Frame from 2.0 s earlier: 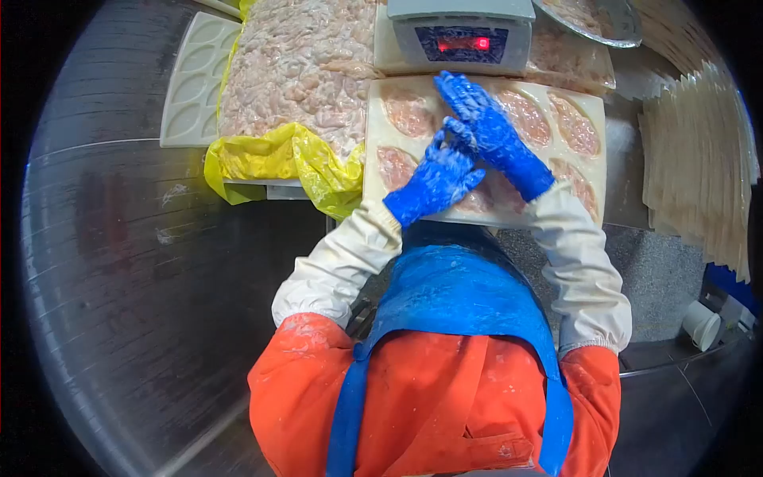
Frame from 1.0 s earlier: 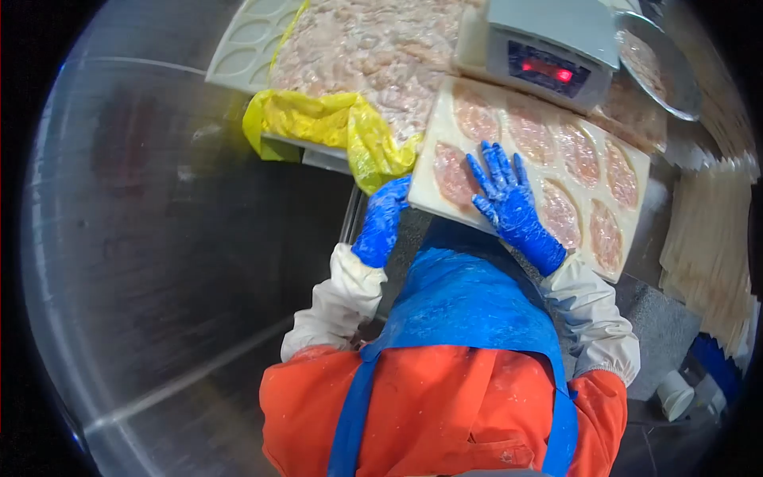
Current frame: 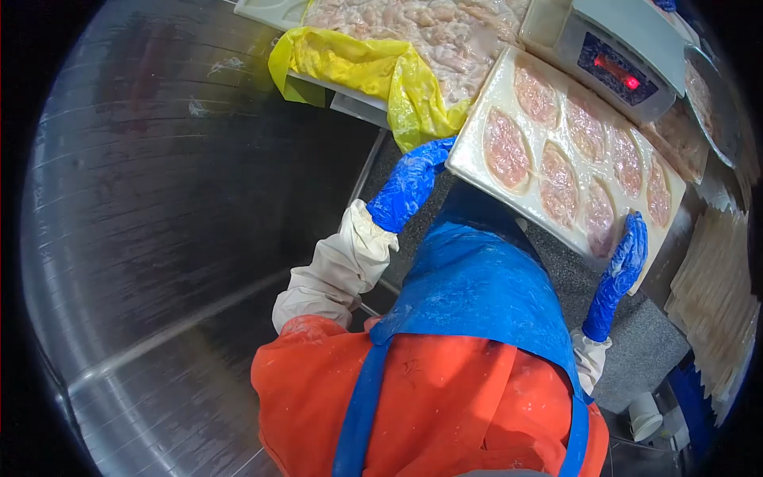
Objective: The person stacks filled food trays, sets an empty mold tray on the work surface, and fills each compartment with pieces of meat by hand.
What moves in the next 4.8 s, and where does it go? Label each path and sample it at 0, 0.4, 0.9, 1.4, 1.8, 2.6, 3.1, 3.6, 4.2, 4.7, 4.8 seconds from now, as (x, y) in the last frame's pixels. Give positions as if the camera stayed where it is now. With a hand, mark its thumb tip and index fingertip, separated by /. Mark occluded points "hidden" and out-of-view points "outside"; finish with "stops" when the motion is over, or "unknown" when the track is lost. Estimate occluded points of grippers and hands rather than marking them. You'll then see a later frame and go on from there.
white mold tray filled with meat: (576, 160) (574, 158) (574, 161) (579, 163) (593, 174) (629, 56) (617, 58) (617, 58) (656, 50) hidden hidden
left hand: (448, 152)/(464, 140) (449, 160)/(456, 139) (454, 168)/(460, 141) (465, 159)/(462, 125) (482, 149)/(493, 150) (474, 3)/(507, 10) (555, 297)/(591, 259) (583, 199)/(589, 162) outside (650, 111)/(663, 92) (699, 231)/(715, 209)
right hand: (626, 235)/(634, 217) (617, 235)/(634, 217) (622, 236)/(631, 218) (635, 258)/(644, 243) (652, 286)/(656, 280) (703, 195)/(699, 180) (560, 231)/(554, 196) (567, 228)/(574, 196) (726, 183)/(717, 171) unknown

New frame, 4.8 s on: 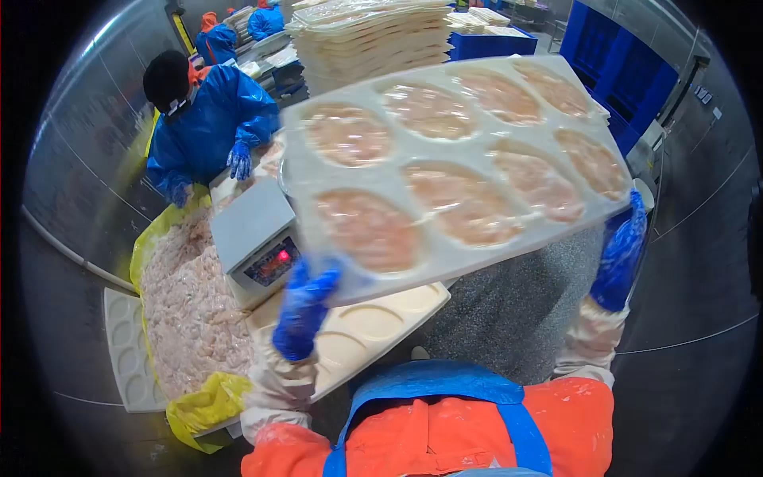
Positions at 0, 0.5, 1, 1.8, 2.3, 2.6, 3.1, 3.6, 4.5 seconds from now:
white mold tray filled with meat: (459, 165) (510, 102) (509, 105) hidden hidden hidden hidden hidden (430, 156)
handful of raw meat pieces: hidden hidden hidden (220, 329) (212, 324) (195, 305) (311, 300) (295, 310) (299, 308)
raw meat strip: hidden hidden hidden hidden hidden hidden hidden (348, 279) (366, 269)
left hand: (329, 277)/(325, 249) (514, 133)/(529, 152) (522, 162)/(533, 194) (230, 354)/(200, 350) (205, 321)/(195, 315) (183, 311)/(178, 301) (296, 318)/(286, 310) (311, 300)/(302, 290) (359, 311)/(359, 297)
right hand: (635, 199)/(622, 183) (613, 122)/(606, 112) (590, 135)/(589, 122) (233, 323)/(231, 308) (205, 317)/(209, 314) (187, 305)/(189, 294) (336, 291)/(329, 276) (363, 266)/(355, 256) (372, 305)/(358, 292)

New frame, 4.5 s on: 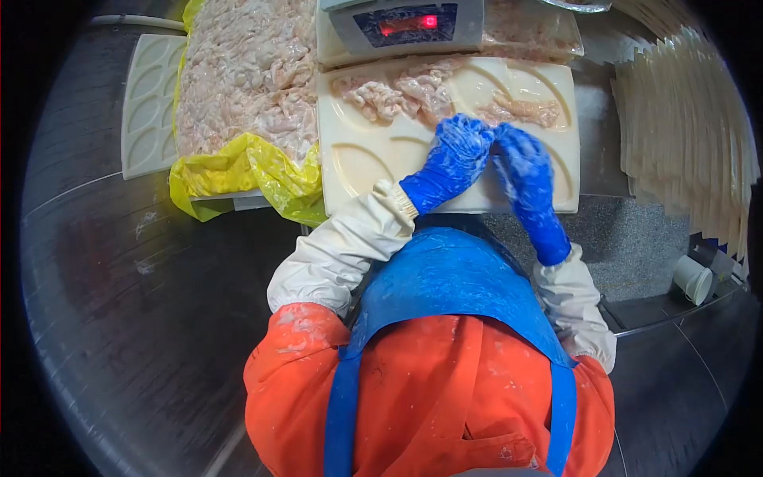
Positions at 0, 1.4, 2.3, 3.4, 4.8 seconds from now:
raw meat piece: (489, 141) (493, 171) (494, 177) stops
raw meat strip: (522, 111) (522, 111) (544, 146) (554, 149) (553, 153)
left hand: (482, 151)/(494, 136) (478, 175)/(486, 135) (517, 113)/(520, 102) (543, 137)/(544, 123) (536, 152)/(544, 140)
right hand: (503, 158)/(500, 132) (529, 174)/(530, 154) (590, 165)/(592, 154) (569, 151)/(574, 138) (563, 169)/(568, 159)

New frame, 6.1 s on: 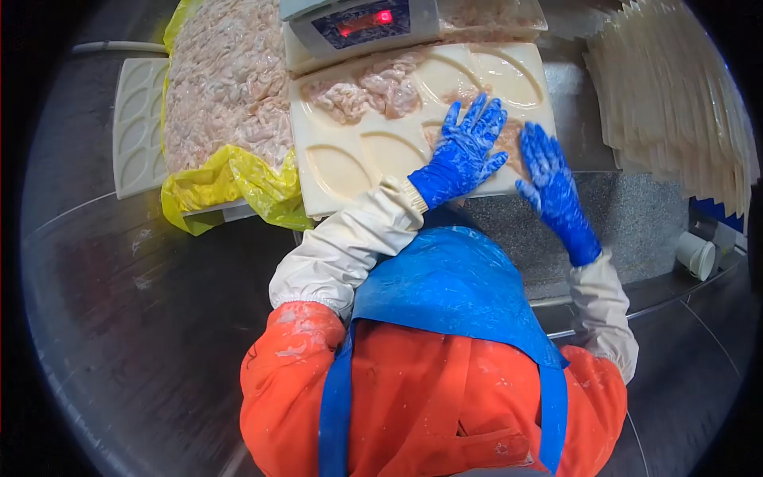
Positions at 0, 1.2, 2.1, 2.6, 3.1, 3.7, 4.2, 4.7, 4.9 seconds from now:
handful of raw meat pieces: (365, 92) (356, 86) (351, 93) (345, 94) (345, 94) (345, 94) (345, 94) (348, 94) (335, 105)
raw meat piece: hidden hidden (366, 114) (377, 150) (381, 152) (379, 152) (388, 157) stops
raw meat piece: hidden hidden hidden hidden hidden hidden hidden (304, 99) (262, 100)
left hand: (505, 157)/(505, 110) (400, 96)/(384, 97) (356, 121)/(350, 122) (337, 143)/(334, 132) (384, 165)/(379, 153) (342, 120)/(343, 114) (401, 182)/(396, 145) (358, 79)/(348, 89) (332, 86)/(338, 89)
right hand: (522, 176)/(526, 134) (480, 13)/outside (372, 113)/(379, 95) (416, 168)/(399, 154) (401, 154)/(387, 138) (413, 189)/(401, 177) (403, 196)/(394, 171) (428, 89)/(419, 70) (433, 87)/(428, 71)

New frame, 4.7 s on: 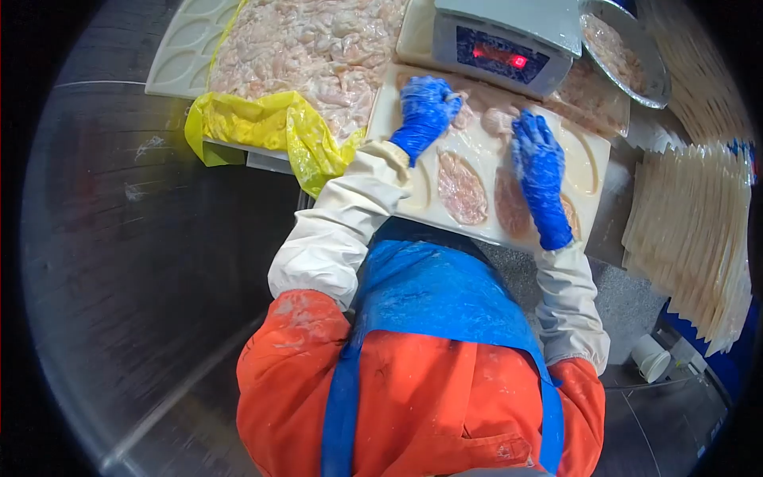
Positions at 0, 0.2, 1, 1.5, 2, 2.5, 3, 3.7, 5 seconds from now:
handful of raw meat pieces: (447, 107) (438, 114) (427, 107) stops
raw meat piece: (459, 110) (451, 101) (391, 173) (398, 166) (395, 180) (405, 175) (425, 174) stops
raw meat piece: (501, 120) (509, 126) (515, 130) (515, 130) (515, 130) (515, 130) (513, 139) (554, 152) (572, 149)
left hand: (461, 98)/(447, 101) (445, 95)/(447, 100) (390, 171)/(384, 172) (405, 152)/(400, 143) (396, 174)/(410, 161) (406, 188)/(412, 156) (488, 132)/(477, 112) (526, 136)/(532, 134) (562, 177)/(566, 165)
right hand: (517, 141)/(518, 121) (528, 145)/(530, 129) (434, 167)/(423, 149) (407, 197)/(403, 179) (419, 213)/(410, 199) (416, 221)/(411, 203) (533, 161)/(539, 145) (576, 188)/(575, 172) (575, 163)/(579, 153)

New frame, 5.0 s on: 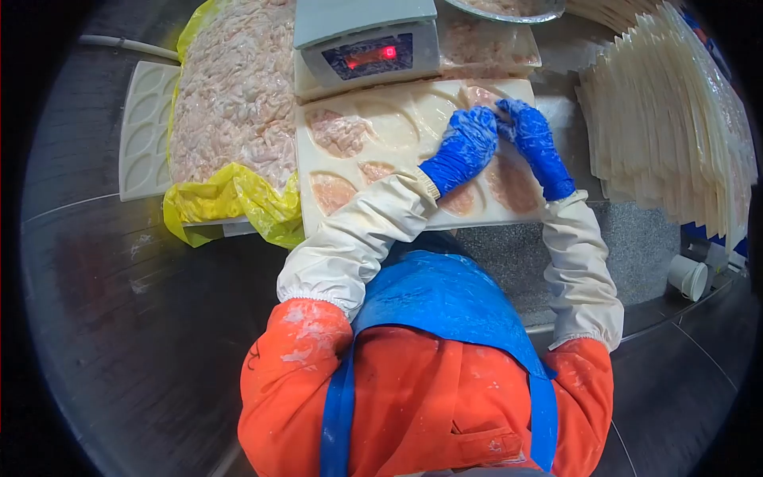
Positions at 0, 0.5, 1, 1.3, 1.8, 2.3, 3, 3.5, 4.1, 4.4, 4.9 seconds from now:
raw meat piece: (489, 105) (501, 113) (504, 113) (495, 108) (500, 110) (505, 120) (514, 125) (494, 105) (487, 103) (494, 105) hidden
left hand: (488, 136)/(488, 123) (489, 134)/(498, 114) (495, 126)/(498, 103) (496, 134)/(497, 126) (493, 137)/(500, 120) (504, 120)/(501, 118) (504, 116)/(504, 113) (512, 144)/(517, 131) (476, 120)/(482, 95) (482, 133)/(499, 114) (367, 124)/(354, 120)
right hand: (498, 117)/(499, 105) (537, 122)/(538, 126) (522, 132)/(525, 132) (498, 123)/(507, 117) (538, 124)/(544, 126) (508, 137)/(503, 131) (561, 155)/(562, 149) (532, 110)/(534, 111) (493, 123)/(493, 92) (522, 137)/(507, 116) (475, 120)/(468, 89)

